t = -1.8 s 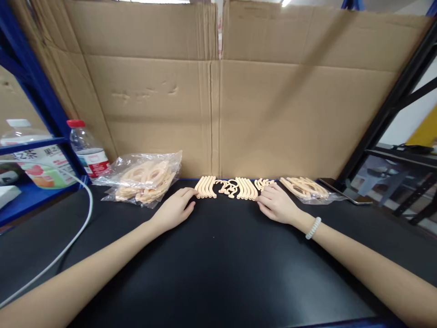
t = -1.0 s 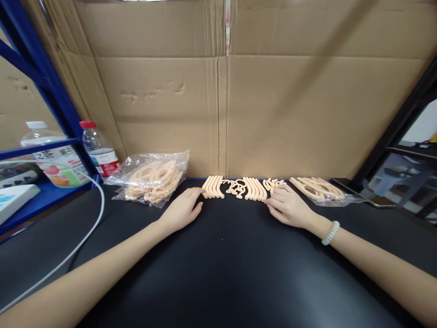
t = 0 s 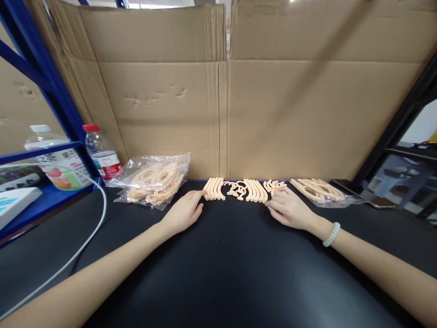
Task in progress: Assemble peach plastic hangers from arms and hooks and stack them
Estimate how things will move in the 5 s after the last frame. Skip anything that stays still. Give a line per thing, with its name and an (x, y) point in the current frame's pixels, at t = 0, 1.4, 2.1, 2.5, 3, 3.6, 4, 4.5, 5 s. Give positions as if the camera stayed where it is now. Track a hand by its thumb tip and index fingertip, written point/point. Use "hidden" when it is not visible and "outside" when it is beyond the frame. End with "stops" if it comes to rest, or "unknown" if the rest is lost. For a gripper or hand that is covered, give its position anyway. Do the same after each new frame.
left hand: (201, 204)/(208, 194) (202, 205)/(201, 204) (202, 204)/(204, 202) (202, 205)/(207, 199) (202, 205)/(208, 198) (201, 204)/(208, 192) (200, 202)/(207, 201) (202, 201)/(207, 202) (204, 198)/(211, 201)
right hand: (270, 205)/(269, 210) (270, 206)/(269, 210) (271, 206)/(268, 210) (270, 206)/(269, 210) (270, 206)/(268, 211) (256, 188)/(253, 191) (241, 193)/(241, 191) (242, 186)/(239, 188) (235, 189)/(237, 188)

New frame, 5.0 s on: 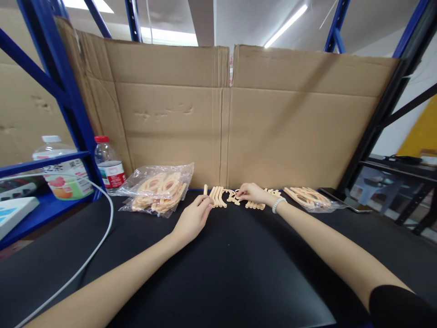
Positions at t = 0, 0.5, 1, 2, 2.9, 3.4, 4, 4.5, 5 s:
peach plastic hanger arm: (206, 192) (214, 199) (215, 208) (241, 224) (227, 218) (230, 222) (231, 226) (231, 225) (229, 221)
peach plastic hanger hook: (238, 194) (241, 191) (238, 192) (260, 204) (264, 208) (257, 212) stops
left hand: (210, 205)/(215, 207) (227, 216)/(226, 216) (230, 228)/(228, 228) (242, 242)/(240, 253) (239, 225)/(233, 223) (241, 228)/(237, 228) (244, 232)/(243, 233) (246, 234)/(241, 235) (240, 223)/(232, 225)
right hand: (236, 197)/(237, 196) (240, 190)/(241, 189) (237, 196)/(238, 194) (264, 203)/(257, 206) (257, 217)/(256, 217) (253, 226)/(251, 233) (250, 227)/(252, 231) (249, 228)/(251, 231) (251, 222)/(248, 228)

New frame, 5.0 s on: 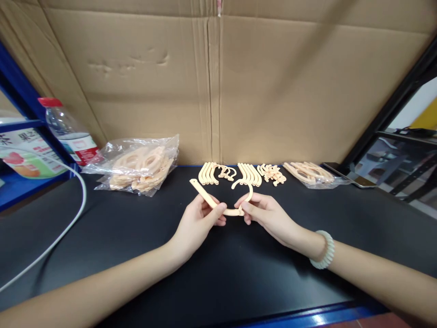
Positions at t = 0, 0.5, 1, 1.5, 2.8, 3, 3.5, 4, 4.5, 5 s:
peach plastic hanger arm: (213, 202) (215, 204) (207, 197) (206, 195) (209, 199) (208, 198) (208, 199) (208, 199) stops
peach plastic hanger hook: (247, 192) (237, 196) (229, 190) (228, 189) (229, 198) (229, 198) (228, 198) (229, 197) (231, 194) (228, 190)
peach plastic hanger arm: (244, 173) (244, 173) (242, 169) (247, 166) (248, 192) (248, 192) (249, 193) (250, 196) (248, 196) (256, 201)
left hand: (228, 203)/(219, 205) (237, 214)/(226, 207) (231, 207)/(219, 203) (230, 206)/(217, 203) (235, 215)/(220, 204) (233, 215)/(217, 205) (234, 217)/(219, 206) (234, 216)/(217, 208) (235, 215)/(218, 204) (230, 213)/(213, 205)
right hand: (240, 203)/(237, 208) (236, 210)/(235, 205) (243, 182)/(235, 182) (251, 159)/(245, 162) (238, 212)/(235, 201) (239, 212)/(236, 200) (238, 213)/(237, 203) (236, 218)/(235, 210) (234, 216)/(238, 211) (239, 214)/(244, 208)

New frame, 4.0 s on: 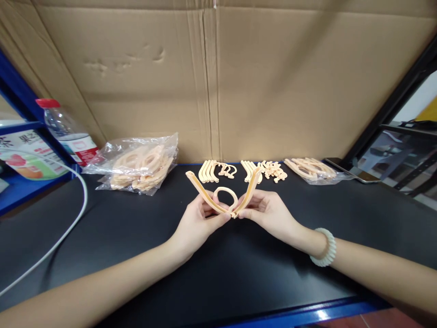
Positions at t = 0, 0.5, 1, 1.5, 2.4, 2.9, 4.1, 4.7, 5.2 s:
peach plastic hanger arm: (207, 198) (206, 197) (204, 199) (207, 195) (217, 202) (216, 199) (214, 199) (213, 195) (210, 194)
peach plastic hanger hook: (229, 195) (230, 192) (228, 188) (232, 179) (233, 188) (234, 187) (234, 183) (233, 180) (232, 178)
peach plastic hanger arm: (249, 194) (247, 193) (255, 199) (254, 198) (254, 203) (255, 200) (257, 197) (254, 193) (251, 191)
left hand: (234, 214)/(217, 206) (234, 213)/(218, 203) (230, 211)/(213, 203) (208, 192)/(200, 186) (205, 201)/(205, 205) (198, 198)/(198, 202) (193, 198)/(192, 202) (194, 195)/(191, 199) (192, 194)/(188, 199)
right hand: (236, 215)/(234, 208) (234, 214)/(237, 208) (239, 212)/(243, 206) (268, 200)/(269, 197) (271, 206)/(275, 204) (272, 203)/(279, 201) (275, 198)/(280, 198) (272, 195)/(276, 196) (268, 192)/(272, 193)

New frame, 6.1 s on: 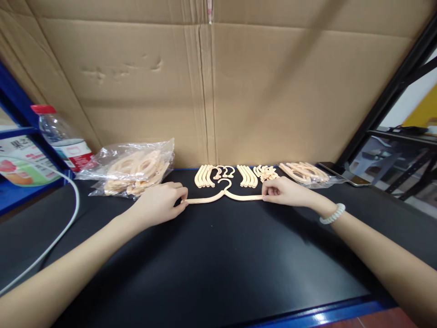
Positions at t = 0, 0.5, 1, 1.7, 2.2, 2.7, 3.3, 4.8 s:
left hand: (186, 201)/(181, 205) (189, 205)/(192, 200) (190, 203)/(192, 202) (191, 200)/(191, 201) stops
right hand: (264, 198)/(267, 200) (274, 201)/(274, 199) (270, 203)/(267, 198) (267, 199)/(270, 200) (267, 198)/(270, 200) (270, 199)/(268, 197) (269, 199)/(270, 200) (273, 198)/(269, 197)

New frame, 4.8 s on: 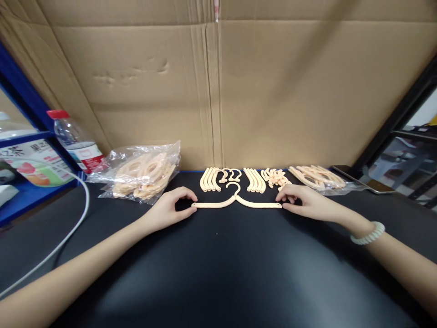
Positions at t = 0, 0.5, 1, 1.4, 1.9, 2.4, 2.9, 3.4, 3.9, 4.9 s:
peach plastic hanger arm: (259, 205) (255, 206) (257, 204) (260, 205) (261, 206) (261, 215) stops
peach plastic hanger arm: (202, 179) (202, 179) (202, 179) (202, 179) (202, 179) (202, 179) (203, 178) (201, 178) (200, 179) (227, 221)
peach plastic hanger hook: (236, 175) (236, 175) (236, 175) (236, 175) (236, 175) (236, 175) (236, 175) (233, 175) (241, 164) (252, 184)
left hand: (195, 207)/(196, 203) (194, 208)/(195, 204) (194, 208)/(196, 204) (196, 207)/(197, 204) (196, 201)/(197, 203) (194, 201)/(196, 202) (205, 175)/(204, 171) (207, 174)/(205, 170) (206, 176)/(204, 172) (232, 219)/(228, 219)
right hand: (283, 205)/(278, 204) (282, 204)/(278, 205) (283, 204)/(278, 205) (284, 203)/(279, 204) (284, 203)/(279, 204) (284, 203)/(279, 204) (253, 176)/(247, 174) (233, 182)/(233, 179) (235, 166)/(235, 165) (253, 202)/(254, 194)

